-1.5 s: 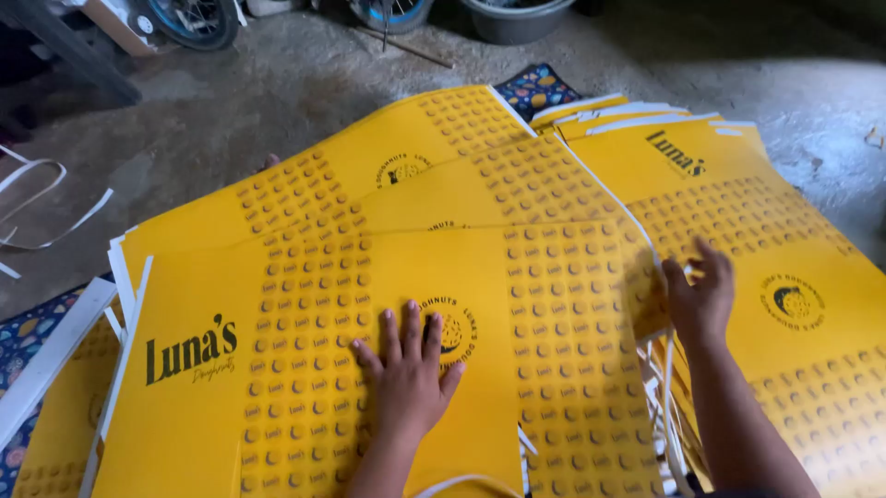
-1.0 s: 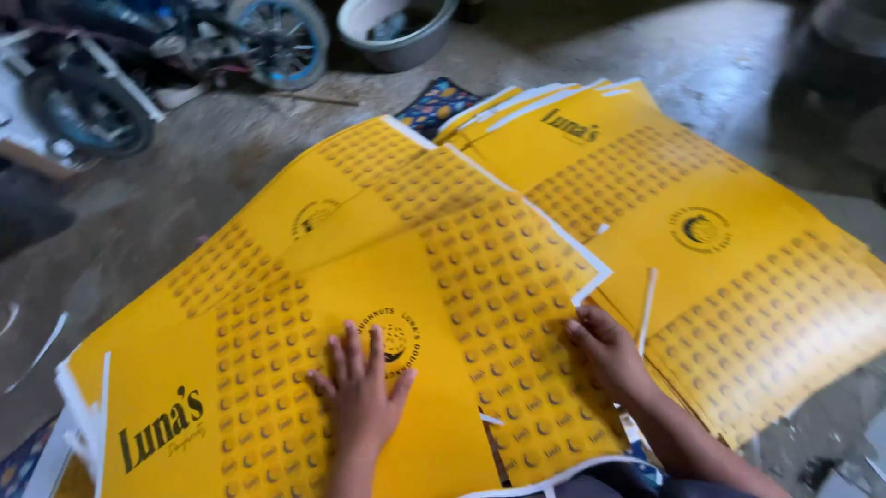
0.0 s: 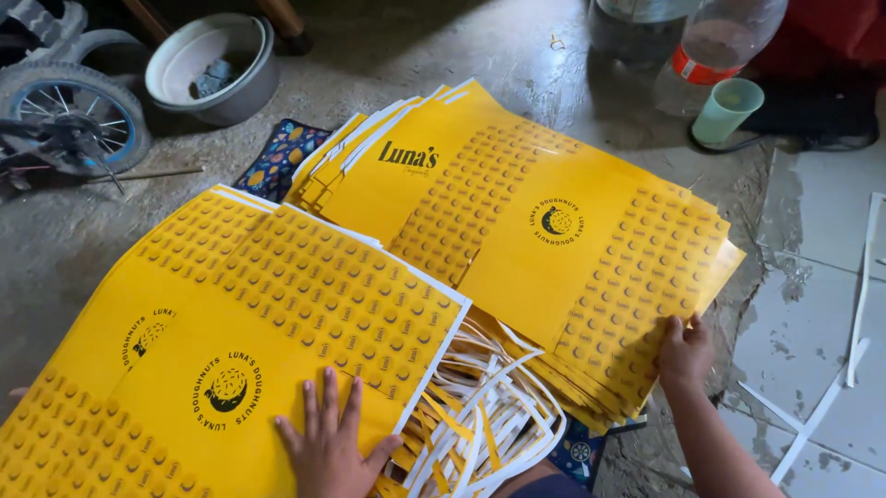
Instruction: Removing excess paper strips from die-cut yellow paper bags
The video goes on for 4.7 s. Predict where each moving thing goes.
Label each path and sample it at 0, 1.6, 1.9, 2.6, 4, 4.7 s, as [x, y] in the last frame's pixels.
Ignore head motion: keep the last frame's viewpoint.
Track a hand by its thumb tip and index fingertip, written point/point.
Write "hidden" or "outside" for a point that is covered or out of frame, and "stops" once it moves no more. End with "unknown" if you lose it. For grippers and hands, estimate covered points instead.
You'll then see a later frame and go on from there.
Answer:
yellow die-cut paper bag sheet: [201, 415] [207, 420] [204, 379] [232, 388] [215, 405] [216, 406]
long white paper edge strip: [426, 376] [352, 466] [364, 390] outside [362, 466] [354, 447]
left hand: [398, 433]/[357, 377] outside outside/[285, 478] outside outside outside

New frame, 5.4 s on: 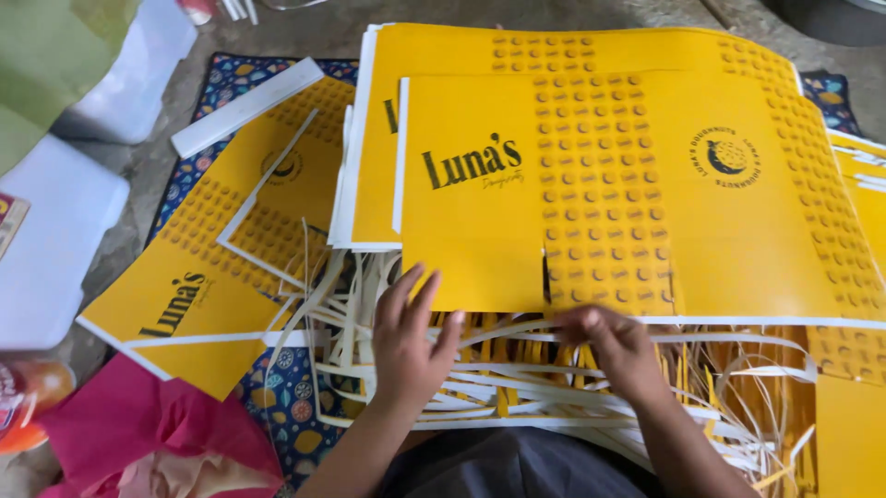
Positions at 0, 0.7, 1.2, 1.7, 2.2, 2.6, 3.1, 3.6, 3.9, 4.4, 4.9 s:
yellow die-cut paper bag sheet: [644, 194] [646, 190] [648, 197] [649, 192] [590, 214] [586, 231] [570, 197] [559, 192] [559, 184] [578, 181] [578, 180]
long white paper edge strip: [651, 321] [664, 317] [676, 327] [646, 332] [658, 361] [709, 368] [705, 424] [715, 386] [735, 380] [725, 434] [737, 421]
left hand: [460, 310]/[439, 271] [605, 206]/[597, 167] [603, 204]/[595, 167] [611, 201]/[600, 161] [525, 224]/[522, 185] [689, 226]/[682, 170] [698, 241]/[695, 182] [670, 218]/[659, 187] [673, 212]/[662, 168] [677, 239]/[678, 186] [672, 249]/[678, 194]
right hand: [586, 310]/[560, 313] [672, 316]/[660, 328] [670, 330]/[641, 340] [605, 328]/[591, 346] [743, 396]/[679, 388] [770, 388]/[710, 355] [716, 431]/[691, 442] [738, 373]/[726, 371] [764, 370]/[755, 388] [751, 427]/[734, 439] [751, 363]/[741, 392]

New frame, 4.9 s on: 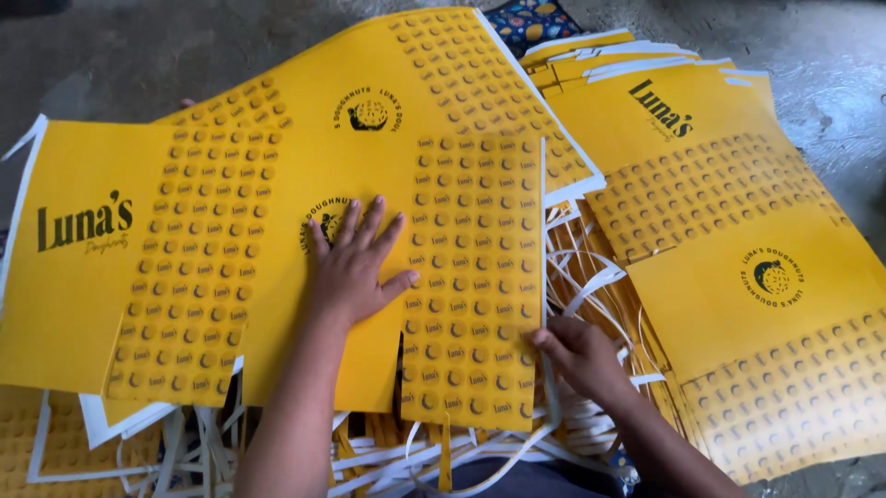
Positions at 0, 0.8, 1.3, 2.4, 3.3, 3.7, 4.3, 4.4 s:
yellow die-cut paper bag sheet: [270, 270] [273, 261] [279, 261] [278, 258] [296, 273] [696, 158] [784, 266] [781, 266]
long white paper edge strip: [551, 394] [556, 347] [565, 329] [565, 270] hidden hidden hidden hidden
left hand: [415, 271]/[400, 210] [420, 280]/[408, 223] [420, 284]/[410, 227] [421, 289]/[412, 231] [443, 277]/[434, 224] [515, 343]/[531, 302] [526, 344]/[544, 308] [524, 344]/[541, 308]
right hand: [537, 333]/[549, 359] [527, 278]/[524, 292] [553, 235]/[549, 263] [563, 193]/[559, 216] [551, 282]/[550, 295] [808, 337]/[804, 355] [811, 439]/[800, 442] [802, 441]/[797, 447]

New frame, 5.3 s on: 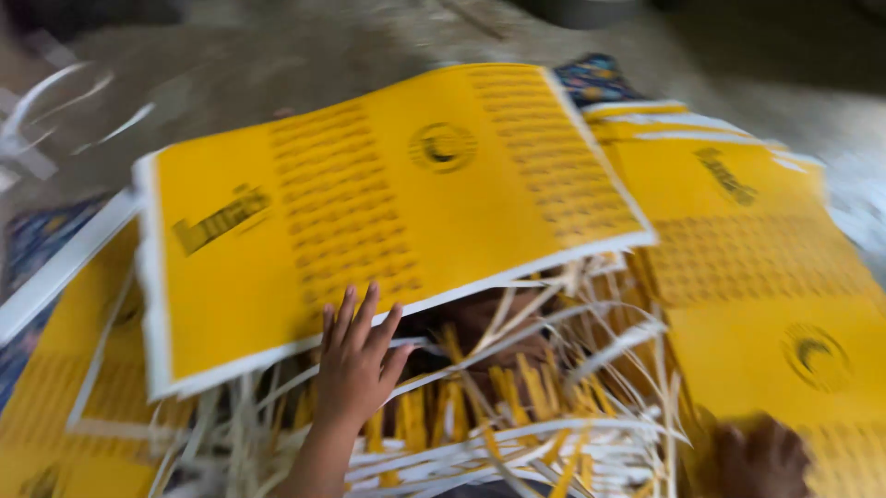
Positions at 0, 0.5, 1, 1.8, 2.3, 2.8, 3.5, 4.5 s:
yellow die-cut paper bag sheet: [388, 214] [388, 214] [369, 215] [433, 264] [459, 243] [443, 229] [438, 234] [443, 244]
long white paper edge strip: [429, 300] [429, 300] [440, 298] [501, 389] [470, 421] [456, 426] [435, 432] [438, 411]
short white paper strip: hidden hidden hidden [212, 358] [256, 346] [230, 331] [185, 328] [103, 348]
left hand: [411, 344]/[401, 304] [304, 357]/[301, 313] [278, 321]/[283, 315] [307, 421]/[280, 372] [185, 290]/[171, 280] [186, 290]/[177, 275] [146, 316]/[133, 311] [195, 389]/[184, 379]
right hand: [714, 431]/[749, 436] [632, 317]/[663, 282] [486, 341]/[475, 298] [447, 324]/[439, 279] [408, 286]/[400, 240] [407, 279]/[404, 232] [385, 272]/[390, 228] [383, 276]/[391, 229]

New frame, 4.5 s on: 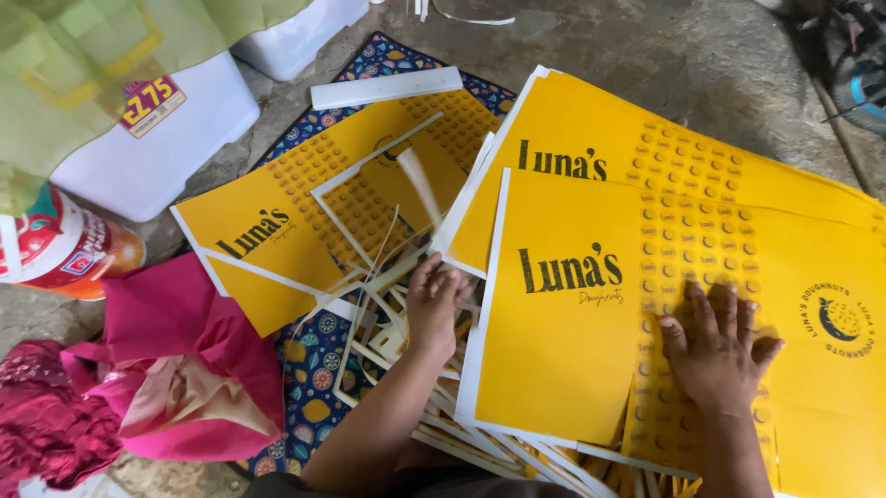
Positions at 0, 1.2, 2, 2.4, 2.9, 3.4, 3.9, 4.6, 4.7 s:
yellow die-cut paper bag sheet: [734, 332] [729, 329] [734, 308] [754, 317] [762, 322] [786, 344] [757, 332] stops
long white paper edge strip: [581, 447] [591, 433] [580, 403] [593, 398] [600, 406] [679, 437] [680, 434] [702, 441] [701, 442]
left hand: [457, 276]/[440, 258] [484, 394]/[464, 352] [479, 371]/[458, 336] [542, 391]/[530, 383] [556, 389]/[555, 389] [649, 390]/[659, 371] [689, 300]/[691, 260] stops
right hand: [666, 316]/[694, 281] [671, 301]/[700, 275] [676, 286]/[709, 264] [679, 282]/[711, 261] [681, 281]/[712, 261] [704, 365]/[702, 362] [668, 416]/[638, 432] [762, 458]/[711, 448] [754, 456]/[711, 453]

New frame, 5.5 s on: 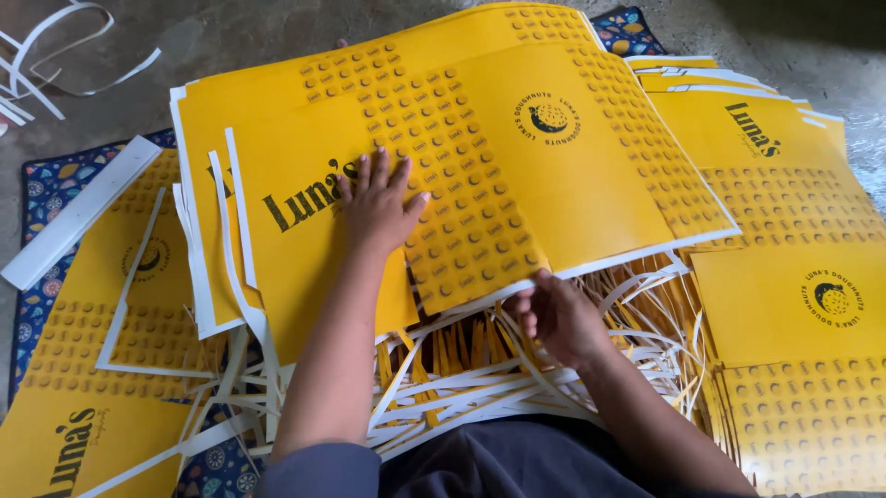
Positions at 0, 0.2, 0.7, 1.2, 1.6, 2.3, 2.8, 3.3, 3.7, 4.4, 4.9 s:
yellow die-cut paper bag sheet: [485, 187] [490, 188] [488, 210] [489, 225] [485, 224] [462, 243] [473, 228] [467, 235] [469, 233] [467, 224] [458, 217]
long white paper edge strip: [519, 286] [519, 290] [520, 329] [529, 340] [542, 389] [625, 384] [645, 396] [683, 397] [681, 405] [682, 424] [706, 408]
left hand: [425, 192]/[406, 160] [424, 196]/[409, 163] [418, 208]/[408, 178] [415, 221]/[403, 186] [411, 222]/[400, 187] [462, 206]/[455, 161] [566, 196]/[544, 148] [550, 209]/[533, 158] stops
right hand: [543, 272]/[522, 294] [542, 281]/[520, 300] [526, 346]/[512, 375] [534, 338]/[526, 350] [533, 388]/[521, 415] [662, 372]/[632, 397] [653, 392]/[632, 397] [769, 407]/[688, 388] [720, 377]/[717, 404] [711, 395]/[691, 410] [714, 287]/[671, 295]

